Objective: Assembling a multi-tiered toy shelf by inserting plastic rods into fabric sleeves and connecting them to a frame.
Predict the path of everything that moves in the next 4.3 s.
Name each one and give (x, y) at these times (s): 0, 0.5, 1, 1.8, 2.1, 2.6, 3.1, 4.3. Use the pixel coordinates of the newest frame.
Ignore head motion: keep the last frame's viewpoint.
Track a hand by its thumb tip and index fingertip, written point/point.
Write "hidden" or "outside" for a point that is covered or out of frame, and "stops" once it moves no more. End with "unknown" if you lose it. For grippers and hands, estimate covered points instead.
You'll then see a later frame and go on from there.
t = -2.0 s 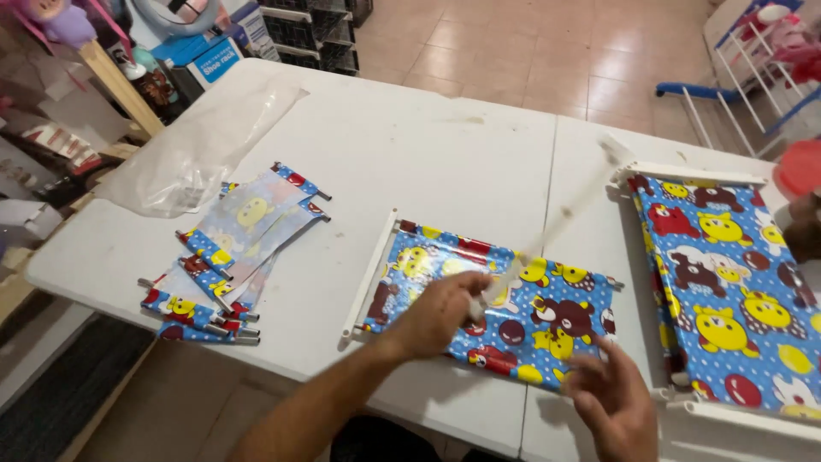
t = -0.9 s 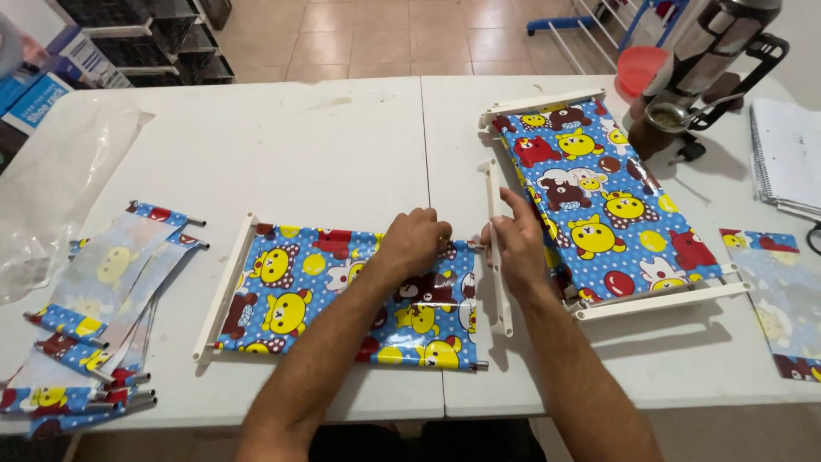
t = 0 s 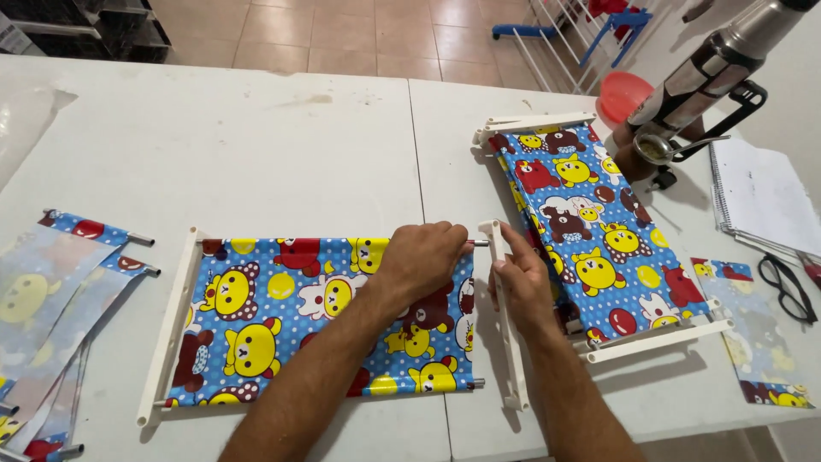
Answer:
blue cartoon fabric shelf tier: (321, 318) (318, 313) (312, 320) (330, 305) (317, 298) (314, 297) (319, 299) (342, 299)
white plastic connector bar: (507, 314) (506, 316) (497, 322) (484, 299) (478, 299) (474, 286) (480, 278) (493, 293)
left hand: (473, 242)/(462, 247) (472, 239)/(465, 245) (470, 241)/(467, 247) (461, 370)/(464, 356) (465, 364)/(465, 356) (472, 358)/(466, 354) (490, 359)/(477, 354) (489, 383)/(488, 357)
right hand: (503, 263)/(502, 222) (498, 262)/(497, 222) (488, 267)/(499, 222) (472, 261)/(489, 227) (469, 315)/(494, 282) (480, 380)/(494, 340) (494, 371)/(504, 331) (500, 372)/(513, 335)

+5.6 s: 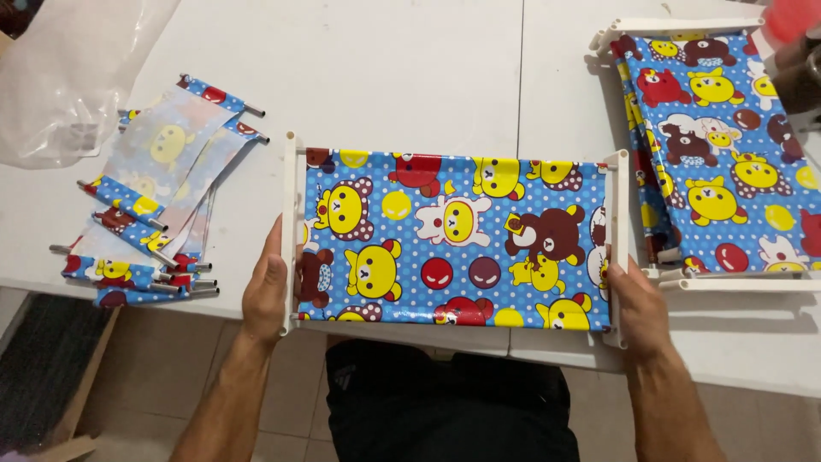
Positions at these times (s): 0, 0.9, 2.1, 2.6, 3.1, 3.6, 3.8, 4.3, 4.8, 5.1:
blue cartoon fabric shelf tier: (453, 240) (469, 238) (467, 265) (473, 268) (464, 308) (473, 301) (460, 222) (470, 221) (428, 234) (428, 234)
white plastic connector bar: (621, 248) (773, 274) (714, 300) (730, 289) (709, 325) (722, 312) (640, 258) (604, 229) (545, 271) (545, 271)
left hand: (273, 255)/(284, 212) (65, 185)/(173, 115) (251, 197)/(304, 180) (170, 205)/(286, 129) unknown
right hand: (617, 264)/(606, 257) (787, 222)/(815, 174) (752, 230)/(707, 226) outside/(741, 171) (607, 343)/(604, 324) (673, 348)/(640, 338) (620, 267)/(622, 240) (572, 278)/(612, 247) unknown

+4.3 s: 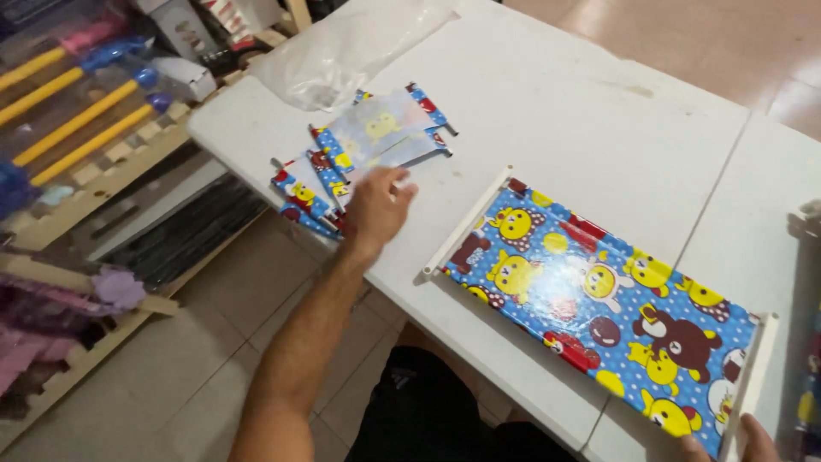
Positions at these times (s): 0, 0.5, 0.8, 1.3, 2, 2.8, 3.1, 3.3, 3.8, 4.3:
blue cartoon fabric shelf tier: (597, 308) (545, 299) (545, 299) (530, 294) (531, 281) stops
white plastic connector bar: (749, 391) (656, 396) stops
small fabric side panel with two rods: (380, 126) (378, 131) (392, 127) (528, 101) (617, 319) (793, 393) (792, 391) (799, 398) (786, 419) (739, 409)
left hand: (411, 189)/(407, 176) (334, 156)/(313, 134) (343, 131)/(339, 131) (519, 82)/(520, 74) (580, 246)/(579, 242) (751, 292)/(753, 299) (751, 296)/(757, 300) (754, 301)/(758, 306) (743, 326)/(752, 329) (627, 405)/(649, 381)

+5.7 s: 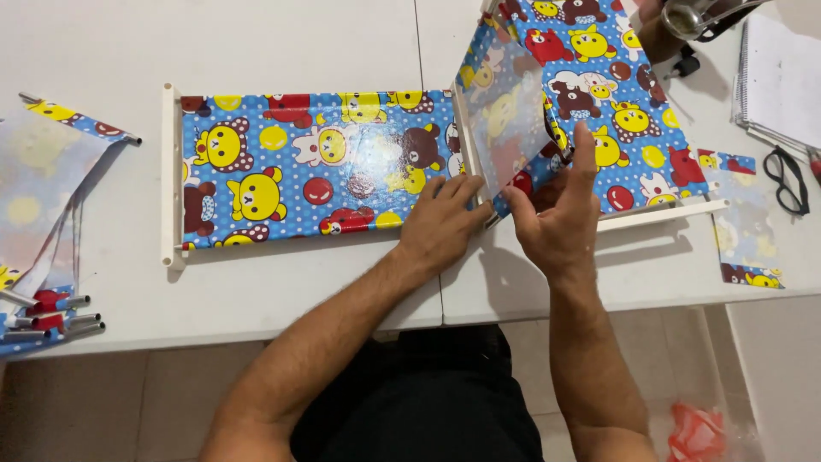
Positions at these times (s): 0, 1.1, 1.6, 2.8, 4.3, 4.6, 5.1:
blue cartoon fabric shelf tier: (321, 164) (316, 156) (316, 155) (301, 103) (241, 100) stops
white plastic connector bar: (467, 148) (469, 136) (472, 145) (337, 220) stops
small fabric side panel with two rods: (507, 115) (482, 99) (484, 118) (268, 244) (157, 200) (163, 299) (344, 198)
left hand: (482, 215)/(489, 205) (492, 226)/(487, 209) (493, 238)/(490, 210) (256, 224)/(246, 216) (224, 213)/(217, 189) (234, 219)/(185, 178) (180, 247)/(175, 223)
right hand: (508, 187)/(584, 129) (503, 203)/(551, 168) (495, 207)/(542, 163) (420, 179)/(420, 160) (440, 154)/(458, 131) (437, 158)/(459, 118) (438, 188)/(438, 185)

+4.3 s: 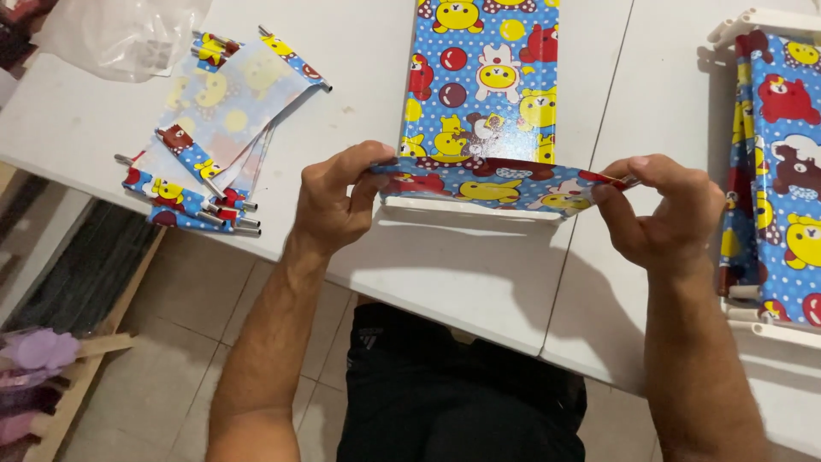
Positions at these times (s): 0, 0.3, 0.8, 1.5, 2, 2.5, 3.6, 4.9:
blue cartoon fabric shelf tier: (481, 83) (481, 83) (481, 83) (481, 83) (481, 83) (429, 51) (485, 85) (539, 143)
white plastic connector bar: (472, 209) (472, 209) (472, 209) (472, 209) (472, 209) (514, 163) (637, 66) (600, 20)
small fabric side panel with two rods: (488, 186) (451, 273) (501, 200) (485, 160) (485, 160) (532, 150) (660, 24) outside
small fabric side panel with two rods: (237, 113) (237, 113) (237, 113) (240, 96) (159, 119) (181, 62) (255, 101) (475, 180)
left hand: (380, 175)/(385, 152) (382, 182)/(365, 135) (327, 189)/(329, 167) (185, 114)/(156, 96) (147, 84)/(123, 53) (137, 1)/outside (209, 93)/(210, 96) (443, 126)/(456, 122)
right hand: (602, 184)/(638, 167) (596, 186)/(645, 153) (573, 214)/(573, 212) (452, 228)/(457, 178) (403, 159)/(401, 124) (396, 143)/(419, 122) (367, 196)/(362, 144) (531, 302)/(528, 299)

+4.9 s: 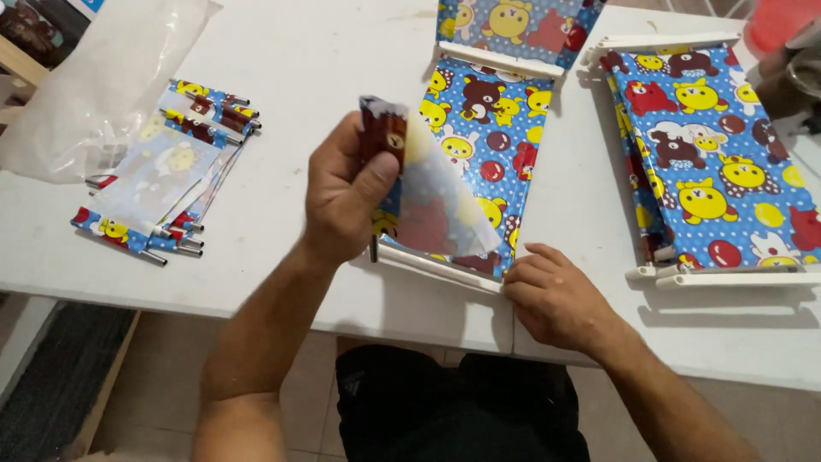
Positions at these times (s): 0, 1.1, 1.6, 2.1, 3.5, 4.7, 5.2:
small fabric side panel with two rods: (423, 186) (476, 195) (560, 220) (528, 209) (452, 218) (440, 247) (446, 248)
left hand: (391, 154)/(401, 150) (435, 194)/(407, 161) (447, 223)/(480, 219) (434, 211)/(412, 161) (350, 200)/(344, 160) (349, 218)/(332, 195) (353, 222)/(332, 200)
right hand: (507, 300)/(504, 297) (532, 216)/(513, 209) (619, 183)/(581, 185) (639, 208)/(619, 192) (536, 255)/(569, 215) (525, 279)/(564, 250) (523, 276)/(551, 253)

